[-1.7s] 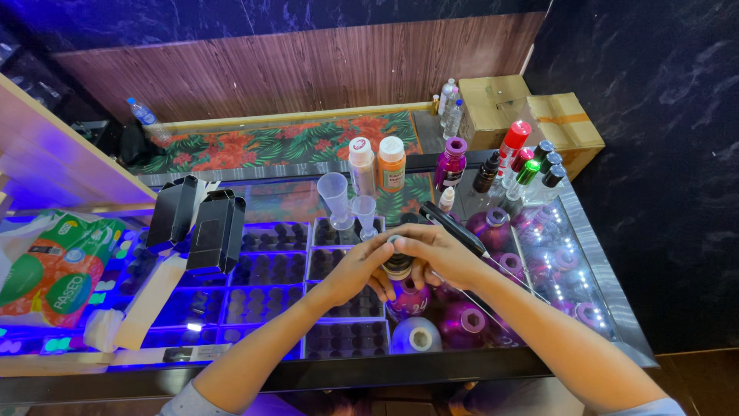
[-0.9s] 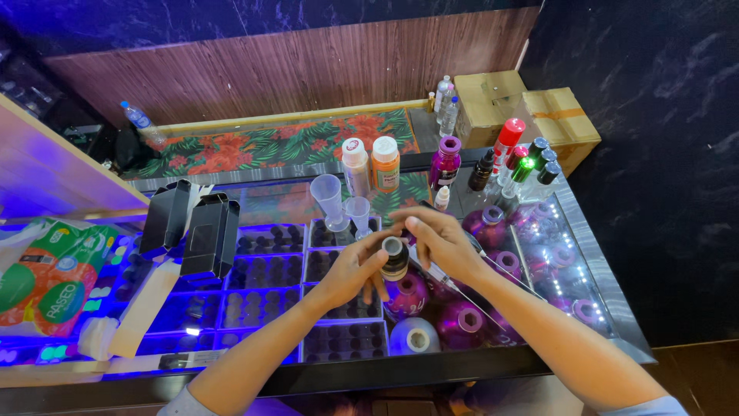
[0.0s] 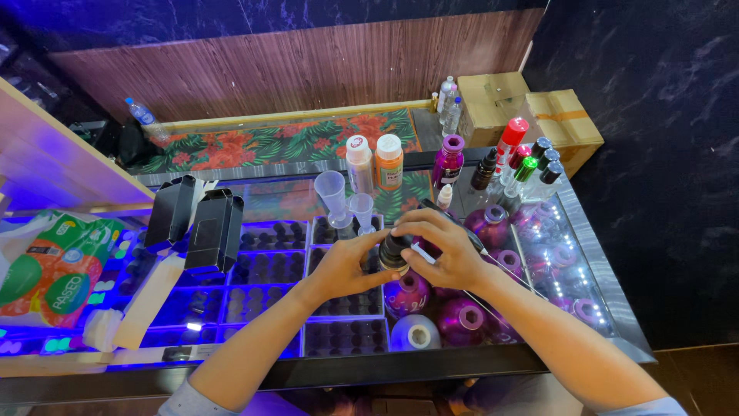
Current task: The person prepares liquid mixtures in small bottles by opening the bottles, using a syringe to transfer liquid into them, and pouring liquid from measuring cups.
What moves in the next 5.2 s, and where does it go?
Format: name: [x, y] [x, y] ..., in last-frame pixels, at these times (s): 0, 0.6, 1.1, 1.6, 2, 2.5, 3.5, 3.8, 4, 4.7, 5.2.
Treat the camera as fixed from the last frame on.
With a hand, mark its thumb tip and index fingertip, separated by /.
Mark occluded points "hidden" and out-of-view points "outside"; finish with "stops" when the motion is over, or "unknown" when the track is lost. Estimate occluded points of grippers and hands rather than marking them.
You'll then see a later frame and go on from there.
small dark bottle with cream label: [393, 261] [392, 263] [391, 262] [390, 262] [397, 259] [409, 187] [415, 171] stops
black screw cap: [394, 244] [394, 244] [394, 245] [395, 245] [408, 232] [420, 163] [419, 153] stops
small clear measuring cup: [363, 213] [363, 213] [363, 213] [363, 213] [363, 213] [363, 213] [367, 217] [379, 222] [392, 208] [408, 192] [405, 197]
large clear measuring cup: [334, 196] [334, 196] [334, 196] [334, 196] [334, 196] [334, 196] [334, 196] [334, 196] [334, 196] [363, 224] [364, 226]
left hand: [400, 278]/[399, 230] [398, 277]/[399, 230] [400, 277]/[400, 231] [398, 277]/[398, 231] [394, 272]/[386, 241] [363, 244]/[352, 239] [370, 240]/[364, 233] [372, 245]/[367, 245] [345, 214]/[317, 209] [367, 240]/[363, 207] [366, 239]/[367, 209]
right hand: [402, 249]/[394, 232] [403, 248]/[391, 239] [395, 259]/[398, 218] [395, 254]/[390, 228] [403, 242]/[401, 217] [417, 171]/[424, 150] [404, 206]/[400, 167] [377, 233]/[388, 199] [389, 223]/[399, 199] [418, 199]/[410, 176] [419, 202]/[406, 183]

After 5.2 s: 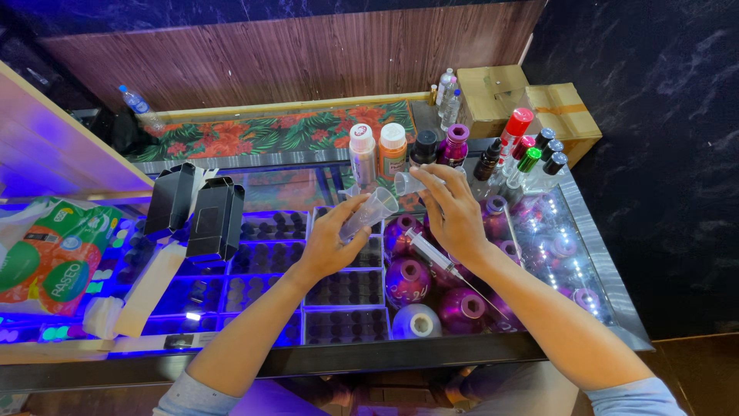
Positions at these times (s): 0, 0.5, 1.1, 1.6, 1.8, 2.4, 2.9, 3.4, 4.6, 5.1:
right hand: [424, 189]/[412, 170] [424, 190]/[410, 172] [423, 190]/[409, 173] [423, 190]/[409, 174] [423, 190]/[409, 174] [424, 189]/[409, 173] [424, 189]/[409, 174] [424, 188]/[409, 174] [426, 190]/[404, 180] [421, 195]/[395, 192]

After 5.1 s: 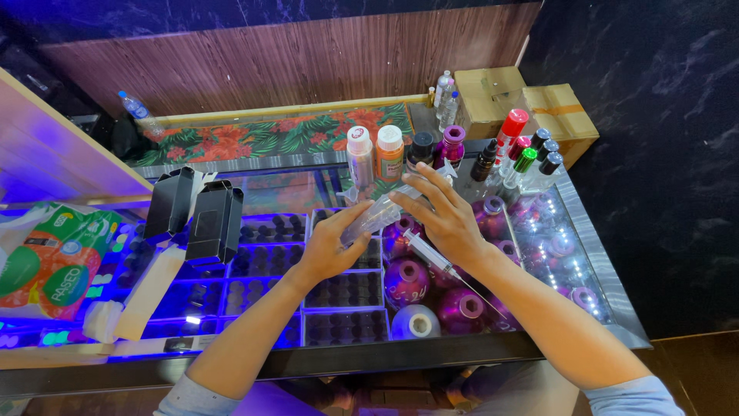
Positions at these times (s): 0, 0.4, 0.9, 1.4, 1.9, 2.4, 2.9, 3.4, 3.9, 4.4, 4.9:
small clear measuring cup: [410, 193] [407, 192] [403, 191] [402, 192] [390, 179] stops
black handheld electric mixer: hidden hidden [470, 230] [470, 230] [470, 230] [437, 208] [474, 181] [469, 182] [463, 184] stops
right hand: [418, 196]/[392, 193] [421, 193]/[405, 176] [402, 202]/[405, 181] [396, 221]/[408, 223] [417, 209]/[429, 196] [423, 215]/[432, 200] [505, 171]/[480, 167] [497, 169]/[487, 161] [488, 172]/[480, 164] stops

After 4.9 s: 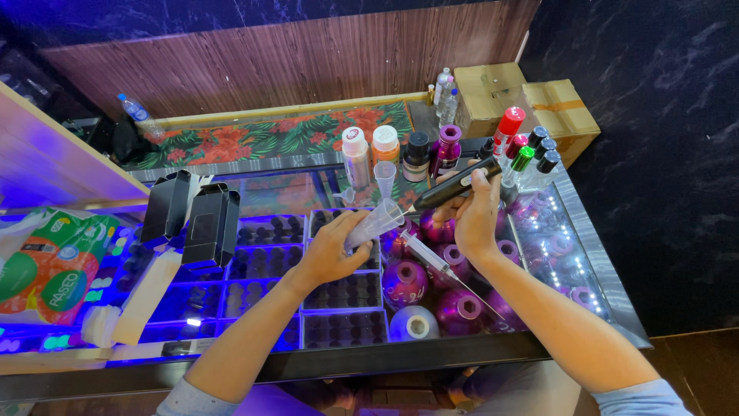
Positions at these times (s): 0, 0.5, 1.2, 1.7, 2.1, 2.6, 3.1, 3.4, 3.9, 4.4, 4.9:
large clear measuring cup: [374, 223] [375, 223] [375, 223] [375, 223] [358, 214] [357, 214] [356, 210] [356, 210] [353, 202] stops
black handheld electric mixer: [457, 185] [457, 185] [457, 185] [465, 181] [479, 173] [480, 172] [431, 207] [429, 216] [465, 236] stops
tiny white dropper bottle: [441, 187] [441, 187] [441, 187] [441, 187] [441, 187] [441, 187] [441, 187] [441, 187] [441, 186] [410, 185] [411, 184]
left hand: [370, 242]/[372, 215] [369, 242]/[371, 216] [370, 242]/[372, 216] [371, 242]/[372, 215] [364, 236]/[361, 210] [366, 234]/[362, 212] [365, 227]/[356, 208] [364, 235]/[350, 219] [357, 228]/[344, 225] [356, 229]/[344, 228] [371, 244]/[367, 241]
right hand: [481, 173]/[475, 164] [482, 173]/[475, 163] [482, 172]/[474, 163] [494, 169]/[484, 161] [515, 164]/[492, 163] [509, 167]/[485, 166] [412, 214]/[426, 193] [420, 226]/[422, 206] [423, 204]/[430, 198] [408, 197]/[407, 194] [437, 174]/[458, 168]

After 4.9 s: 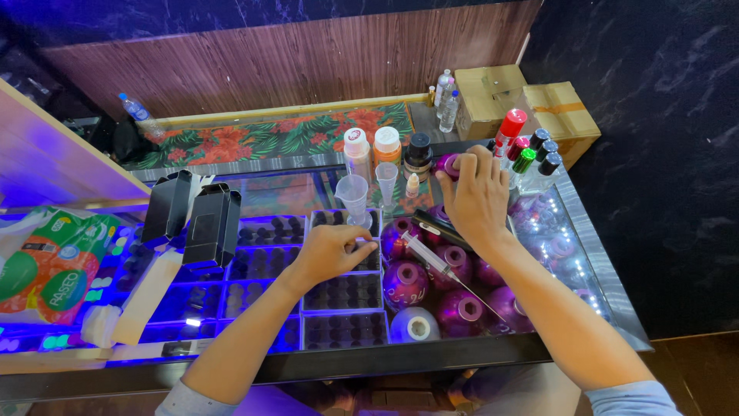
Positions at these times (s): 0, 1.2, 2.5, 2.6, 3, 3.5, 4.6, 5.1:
metallic purple bottle with label: [448, 168] [390, 245] stops
purple screw cap: hidden [393, 230] [395, 227] [394, 229] [396, 229] [425, 205] [438, 202] [438, 202]
clear syringe with long needle: [426, 254] [426, 254] [426, 254] [426, 254] [426, 254] [426, 254] [422, 245] [457, 182]
left hand: [373, 245]/[368, 242] [399, 266]/[395, 220] [394, 267]/[395, 223] [395, 269]/[395, 223] [393, 267]/[395, 222] [395, 268]/[395, 223] [401, 271]/[392, 219] [397, 263]/[393, 224]
right hand: [439, 175]/[460, 169] [379, 243]/[392, 210] [394, 234]/[391, 202] [403, 229]/[390, 198] [391, 236]/[395, 198] [420, 211]/[414, 188] [418, 258]/[423, 234] [470, 179]/[459, 165]

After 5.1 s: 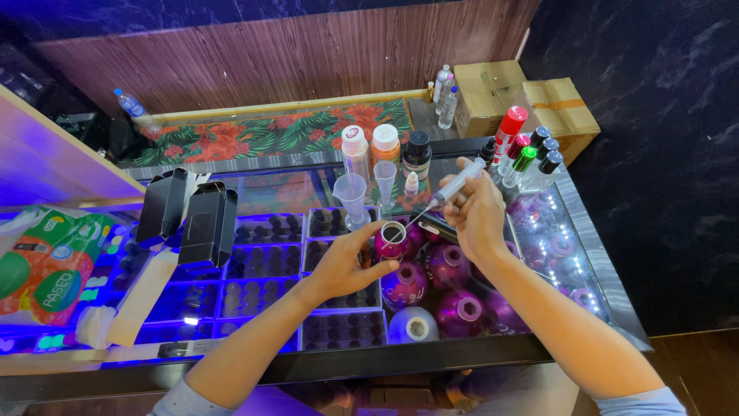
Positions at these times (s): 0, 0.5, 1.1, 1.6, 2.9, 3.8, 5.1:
metallic purple bottle with label: [390, 244] [387, 252] [390, 255] [390, 258] [391, 258] [391, 255] [410, 245]
clear syringe with long needle: [457, 184] [473, 177] [442, 192] [432, 198] [439, 191] [464, 180] [470, 179]
left hand: [395, 264]/[391, 224] [394, 270]/[396, 238] [395, 266]/[398, 245] [395, 267]/[396, 248] [397, 272]/[398, 248] [397, 273]/[397, 242] [365, 237]/[367, 229]
right hand: [470, 178]/[459, 164] [489, 170]/[480, 153] [464, 169]/[448, 164] [451, 170]/[435, 167] [464, 160]/[427, 175] [494, 158]/[475, 150] [502, 161]/[477, 156]

